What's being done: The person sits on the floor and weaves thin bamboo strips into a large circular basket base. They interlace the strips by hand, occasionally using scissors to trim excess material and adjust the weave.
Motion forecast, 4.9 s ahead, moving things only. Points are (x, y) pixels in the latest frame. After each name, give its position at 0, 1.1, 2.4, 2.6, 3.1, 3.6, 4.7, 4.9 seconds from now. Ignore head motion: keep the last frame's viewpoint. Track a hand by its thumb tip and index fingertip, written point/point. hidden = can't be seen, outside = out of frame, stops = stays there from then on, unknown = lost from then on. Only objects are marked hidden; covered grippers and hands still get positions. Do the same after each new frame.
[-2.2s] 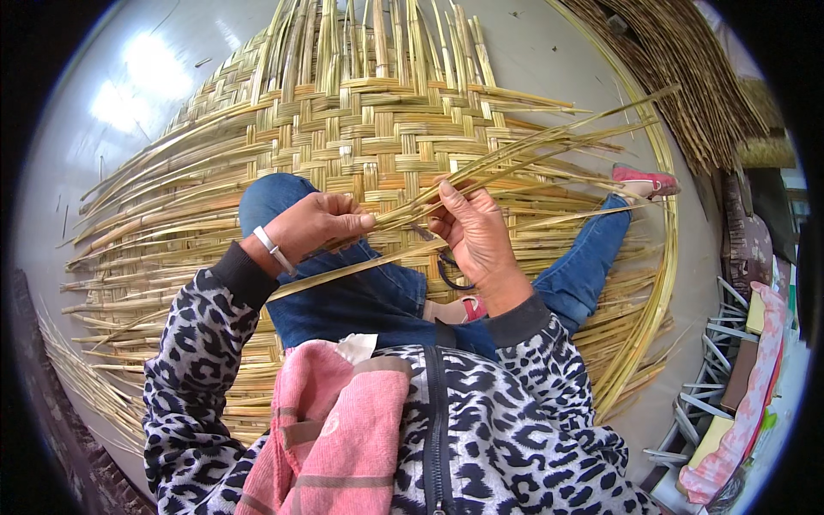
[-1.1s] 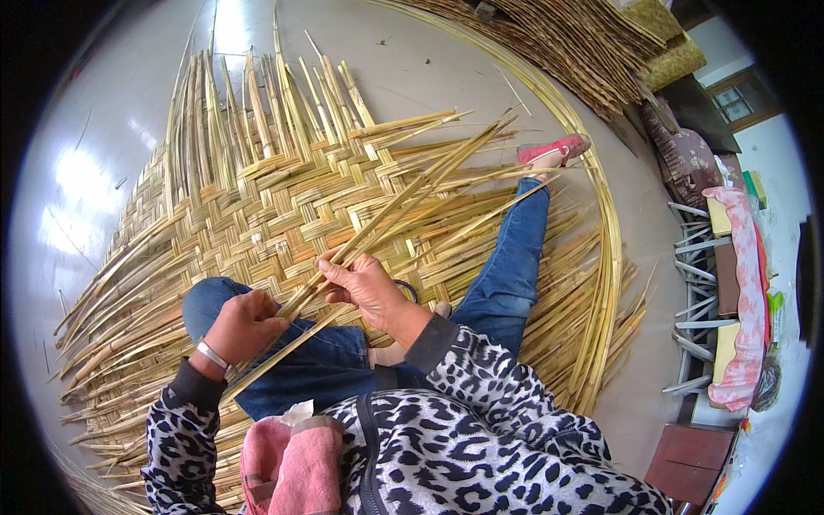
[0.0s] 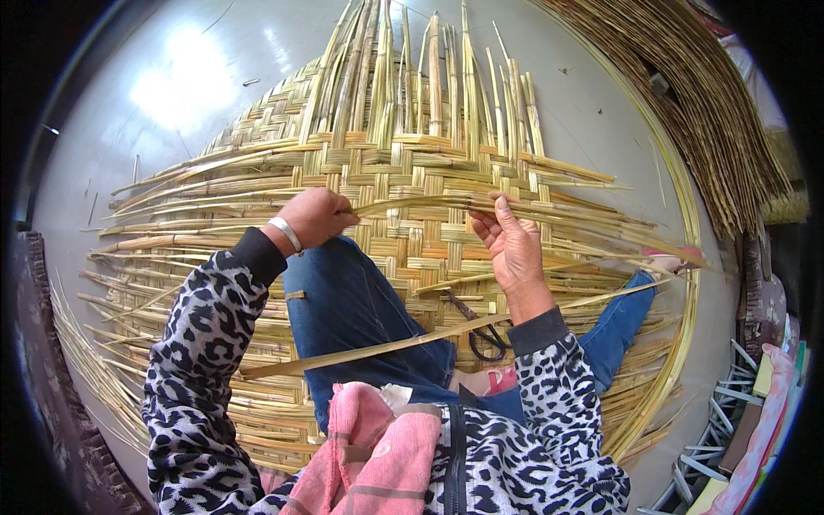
bunch of thin split bamboo strips: (457, 203) (254, 83) (315, 81) (314, 82) (304, 87) (302, 85) (324, 63) (332, 57)
left hand: (357, 219)/(345, 220) (268, 109)/(272, 112) (326, 105)/(325, 111) (321, 103)/(321, 108) (312, 102)/(317, 107) (310, 105)/(316, 108) (318, 81)/(328, 85) (324, 80)/(333, 87)
right hand: (502, 201)/(491, 195) (397, 99)/(401, 102) (382, 99)/(395, 98) (381, 94)/(388, 94) (382, 70)/(395, 76) (377, 58)/(371, 69) (350, 36)/(336, 45) (358, 28)/(352, 30)

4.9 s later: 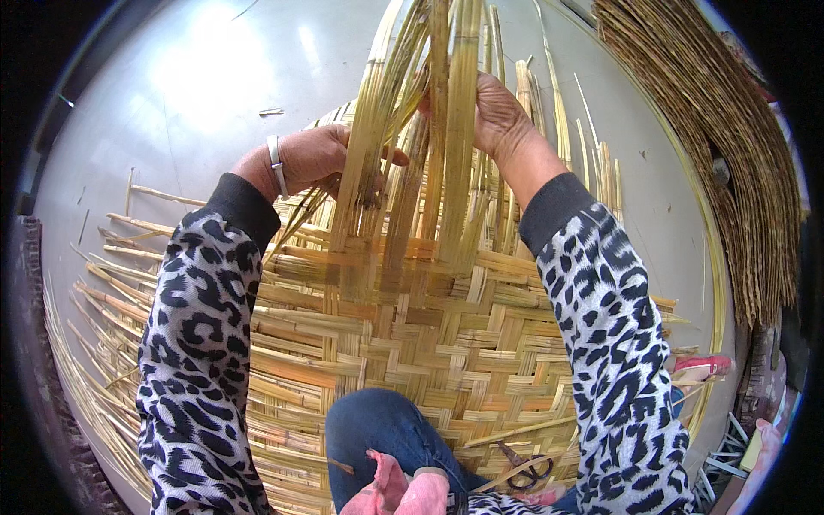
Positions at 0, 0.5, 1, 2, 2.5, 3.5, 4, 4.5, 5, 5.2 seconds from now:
bunch of thin split bamboo strips: (399, 113) (419, 139) (417, 199) (449, 209) (458, 213) (463, 239) (407, 224) (401, 222) stops
left hand: (382, 155)/(394, 162) (368, 161)/(371, 163) (343, 193)/(332, 204) (200, 132)/(229, 114) (333, 174)/(326, 175) (331, 207)/(324, 211) (332, 217)/(327, 211) (333, 211)/(328, 205) (334, 209)/(327, 207) (327, 210)/(322, 206)
right hand: (447, 70)/(436, 71) (504, 117)/(502, 114) (497, 208)/(492, 216) (487, 204)/(471, 210) (481, 213)/(478, 215) (489, 235)/(489, 235) (490, 229)/(490, 231) (497, 223)/(494, 228) (498, 226)/(499, 233) (493, 227)/(493, 230)

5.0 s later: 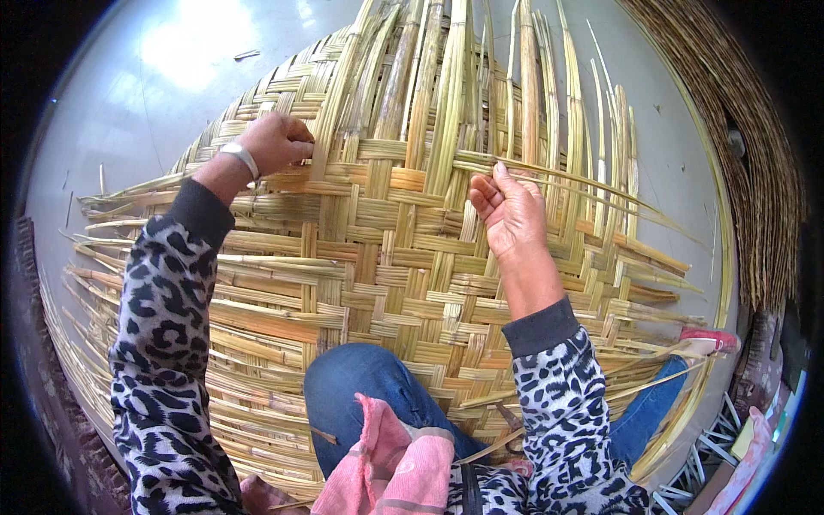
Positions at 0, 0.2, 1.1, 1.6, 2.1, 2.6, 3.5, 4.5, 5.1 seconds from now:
bunch of thin split bamboo strips: (386, 151) (387, 152) (421, 156) (424, 156) (403, 152) (399, 151) (399, 150) (399, 160) (400, 164)
left hand: (312, 146)/(305, 144) (305, 147)/(301, 144) (387, 184)/(378, 146) (387, 185)/(380, 151) (385, 185)/(384, 160) (385, 185)/(383, 159) (384, 184)/(384, 164) (385, 181)/(381, 153) (387, 183)/(385, 166)
right hand: (499, 161)/(500, 169) (493, 161)/(493, 165) (491, 151)/(491, 152) (484, 166)/(476, 183) (470, 167)/(486, 156) (471, 156)/(482, 151) (466, 156)/(481, 148) (454, 169)/(474, 168) (452, 167)/(471, 165)

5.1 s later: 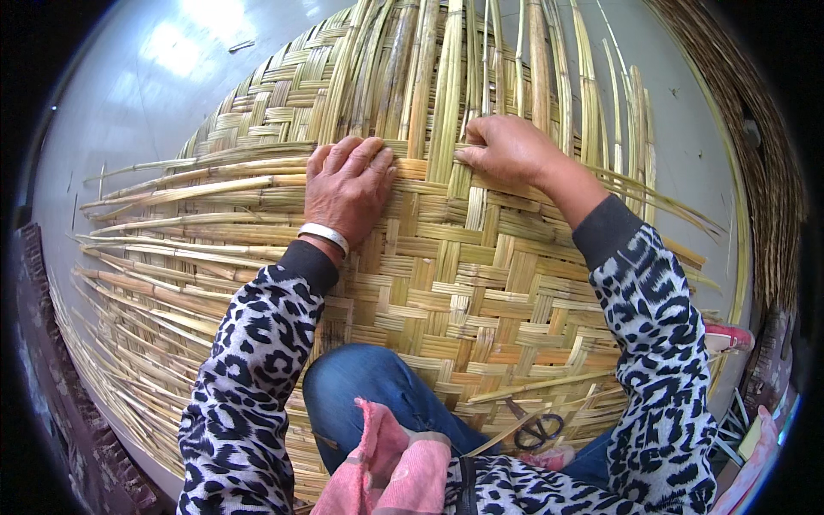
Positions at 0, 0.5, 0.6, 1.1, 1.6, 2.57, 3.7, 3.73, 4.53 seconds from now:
bunch of thin split bamboo strips: (404, 149) (472, 152) (489, 156) (495, 158) (493, 155) (488, 154) (622, 277) (622, 274) (655, 228)
left hand: (390, 170)/(387, 153) (431, 154)/(425, 145) (463, 150)/(452, 145) (475, 149)/(456, 144) (466, 155)/(457, 149) (467, 164)/(459, 151) (521, 300)/(508, 311) (518, 298)/(508, 312) (525, 281)/(520, 277)
right hand: (459, 152)/(479, 150) (524, 167)/(540, 171) (521, 168)/(536, 167) (515, 171)/(523, 163) (515, 168)/(523, 164) (505, 170)/(517, 173) (550, 310)/(562, 289) (558, 311)/(576, 288) (592, 252)/(580, 250)

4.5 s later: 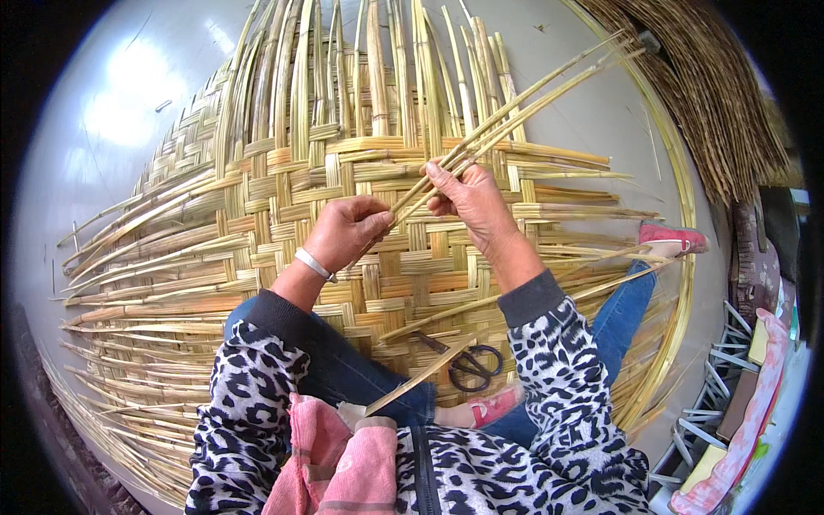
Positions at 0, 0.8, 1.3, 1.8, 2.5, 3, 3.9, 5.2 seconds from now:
bunch of thin split bamboo strips: (496, 129) (471, 136) (471, 132) (468, 127) (455, 127) (466, 117) (453, 113) (466, 117)
left hand: (389, 216)/(390, 216) (390, 212)/(392, 227) (393, 208)/(394, 216) (387, 198)/(390, 208) (393, 215)/(390, 221) (382, 217)/(378, 228) (312, 96)/(297, 100) (355, 128)/(351, 123)
right hand: (429, 167)/(425, 172) (428, 155)/(422, 165) (437, 145)/(434, 153) (432, 142)/(429, 148) (397, 184)/(393, 189) (410, 155)/(407, 156) (409, 105)/(406, 110) (374, 115)/(373, 119)

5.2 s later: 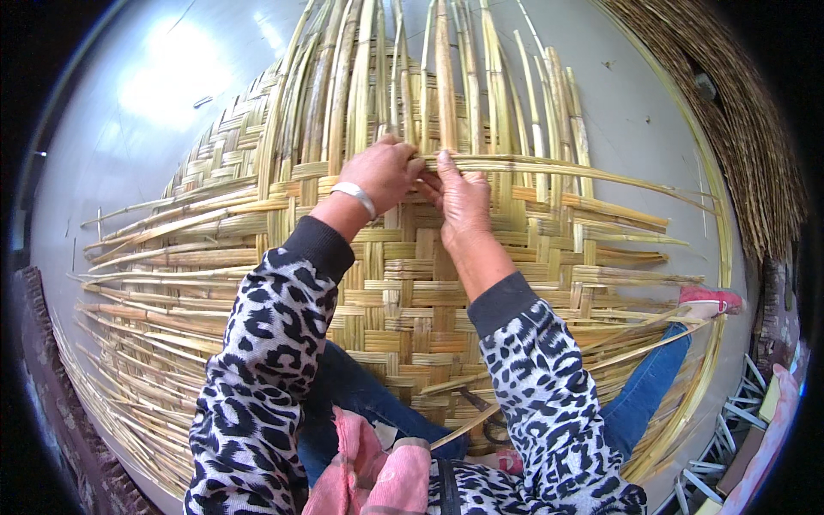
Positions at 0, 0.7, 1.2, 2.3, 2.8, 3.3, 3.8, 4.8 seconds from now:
bunch of thin split bamboo strips: (541, 166) (493, 95) (425, 65) (430, 68) (487, 114) (544, 172) (533, 170) (572, 184)
left hand: (419, 161)/(414, 153) (415, 156)/(399, 157) (404, 147)/(394, 155) (408, 149)/(398, 156) (417, 160)/(408, 159) (413, 159)/(404, 155) (414, 157)/(400, 155) (525, 181)/(506, 171)
right hand: (442, 150)/(439, 153) (491, 121)/(488, 118) (463, 88)/(473, 94) (487, 70)/(485, 67) (510, 82)/(502, 75) (524, 165)/(524, 162) (522, 160)/(523, 156) (591, 187)/(577, 173)

